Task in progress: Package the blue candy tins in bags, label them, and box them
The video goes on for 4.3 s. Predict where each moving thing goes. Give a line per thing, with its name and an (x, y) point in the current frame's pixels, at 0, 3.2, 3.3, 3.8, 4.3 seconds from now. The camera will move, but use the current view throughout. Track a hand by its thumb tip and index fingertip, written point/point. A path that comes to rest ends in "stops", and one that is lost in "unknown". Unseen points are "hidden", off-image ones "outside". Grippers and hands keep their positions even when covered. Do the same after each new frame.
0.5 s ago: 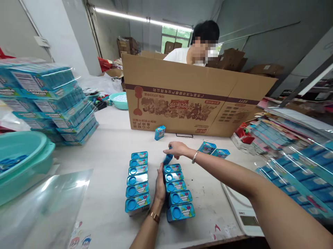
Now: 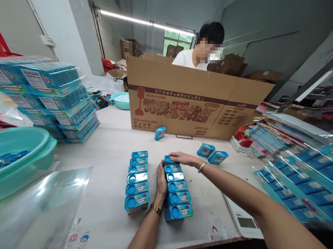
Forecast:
bunch of three blue candy tins: hidden (195, 162) (197, 163) (208, 180) (210, 180)
left hand: (163, 165)/(162, 159) (177, 212)/(162, 190) (177, 212)/(163, 190) (177, 224)/(163, 198) (138, 209)/(117, 190)
right hand: (167, 159)/(166, 160) (194, 168)/(187, 152) (194, 166)/(191, 154) (198, 174)/(205, 165) (223, 169)/(203, 167)

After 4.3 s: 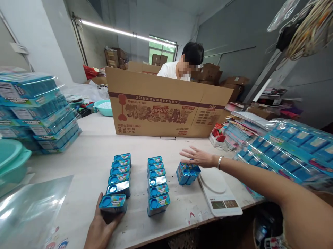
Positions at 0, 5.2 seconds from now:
blue candy tin: (113, 205) (103, 238)
right hand: (198, 161)/(181, 162) outside

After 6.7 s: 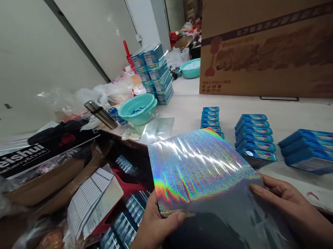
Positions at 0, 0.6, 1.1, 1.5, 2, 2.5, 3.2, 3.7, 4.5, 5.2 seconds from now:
holographic sticker sheet: (213, 194) (208, 186) (260, 179) (220, 175) (232, 176) (232, 178) (231, 197) (237, 194) (233, 190) (230, 191)
left hand: (186, 214)/(175, 192) (174, 195)/(167, 174) (246, 176)/(239, 139) (212, 169)/(212, 161) (196, 164)/(182, 131) (192, 170)/(189, 165) (218, 159)/(215, 156) (221, 152)/(224, 163) (218, 150)/(217, 162) (212, 151)/(212, 162)
right hand: (250, 187)/(235, 176) (244, 170)/(236, 168) (229, 153)/(237, 151) (324, 178)/outside (303, 183)/(310, 155) (300, 199)/(300, 199) (231, 168)/(223, 157) (228, 162)/(221, 151) (227, 161)/(220, 153) (225, 163)/(217, 162)

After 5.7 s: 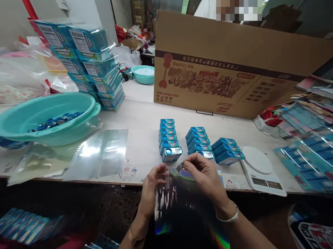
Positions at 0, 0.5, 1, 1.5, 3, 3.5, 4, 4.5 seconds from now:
holographic sticker sheet: (188, 211) (185, 202) stops
holographic sticker strip: (180, 167) (167, 153) (168, 151) (173, 153) stops
left hand: (154, 174)/(162, 166) (160, 154)/(162, 163) (161, 151)/(163, 158) (154, 160)/(158, 157) (155, 157)/(159, 155) (158, 143)/(158, 151) (159, 144)/(159, 148) (153, 151)/(155, 148)
right hand: (184, 162)/(185, 166) (173, 149)/(174, 154) (176, 148)/(175, 151) (175, 159)/(168, 155) (169, 145)/(171, 150) (168, 138)/(170, 143) (172, 141)/(172, 144) (176, 142)/(172, 136)

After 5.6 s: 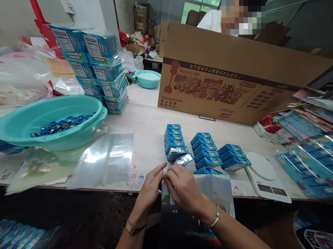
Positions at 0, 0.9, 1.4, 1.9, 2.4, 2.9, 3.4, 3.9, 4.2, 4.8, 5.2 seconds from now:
holographic sticker sheet: (195, 213) (181, 194) (181, 194) (181, 194) (183, 222) (198, 234) (198, 216) (194, 207) (191, 206) stops
left hand: (162, 171)/(166, 164) (166, 145)/(166, 152) (166, 142)/(165, 148) (163, 148)/(164, 147) (174, 186)/(173, 172) (200, 199)/(201, 205) (202, 191)/(204, 190) (187, 183)/(191, 182) (184, 181)/(188, 180) stops
right hand: (167, 178)/(165, 182) (178, 139)/(179, 144) (178, 140)/(178, 143) (184, 140)/(181, 135) (181, 207)/(185, 178) (221, 204)/(223, 184) (221, 200)/(218, 183) (202, 194)/(191, 186) (201, 196)/(188, 188) (192, 188)/(188, 174) (199, 191)/(187, 185)

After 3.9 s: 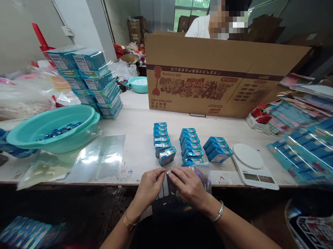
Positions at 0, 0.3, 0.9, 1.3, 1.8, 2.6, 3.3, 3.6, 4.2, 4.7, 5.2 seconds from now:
holographic sticker sheet: (180, 198) (179, 197) (180, 200) (181, 200) (182, 202) (188, 198) stops
holographic sticker strip: hidden hidden hidden hidden hidden (159, 149) (150, 142) (151, 136) (156, 133) (158, 134) hidden
holographic sticker strip: hidden hidden hidden hidden hidden hidden (130, 132) (135, 128) (140, 121) (140, 127) (152, 129)
left hand: (165, 172)/(170, 172) (163, 171)/(169, 171) (162, 172)/(169, 171) (162, 171)/(169, 171) (162, 172)/(169, 172) (144, 161)/(155, 155) (132, 133)/(135, 134) (144, 133)/(139, 131) (151, 133)/(142, 123) (150, 132)/(143, 129) (144, 120)/(149, 135)
right hand: (178, 180)/(168, 175) (177, 183)/(167, 177) (170, 177)/(166, 164) (176, 179)/(165, 174) (175, 182)/(166, 177) (161, 145)/(165, 150) (154, 132)/(155, 132) (151, 127)/(154, 127) (160, 129)/(160, 127) (164, 130)/(161, 126) (153, 124)/(158, 129)

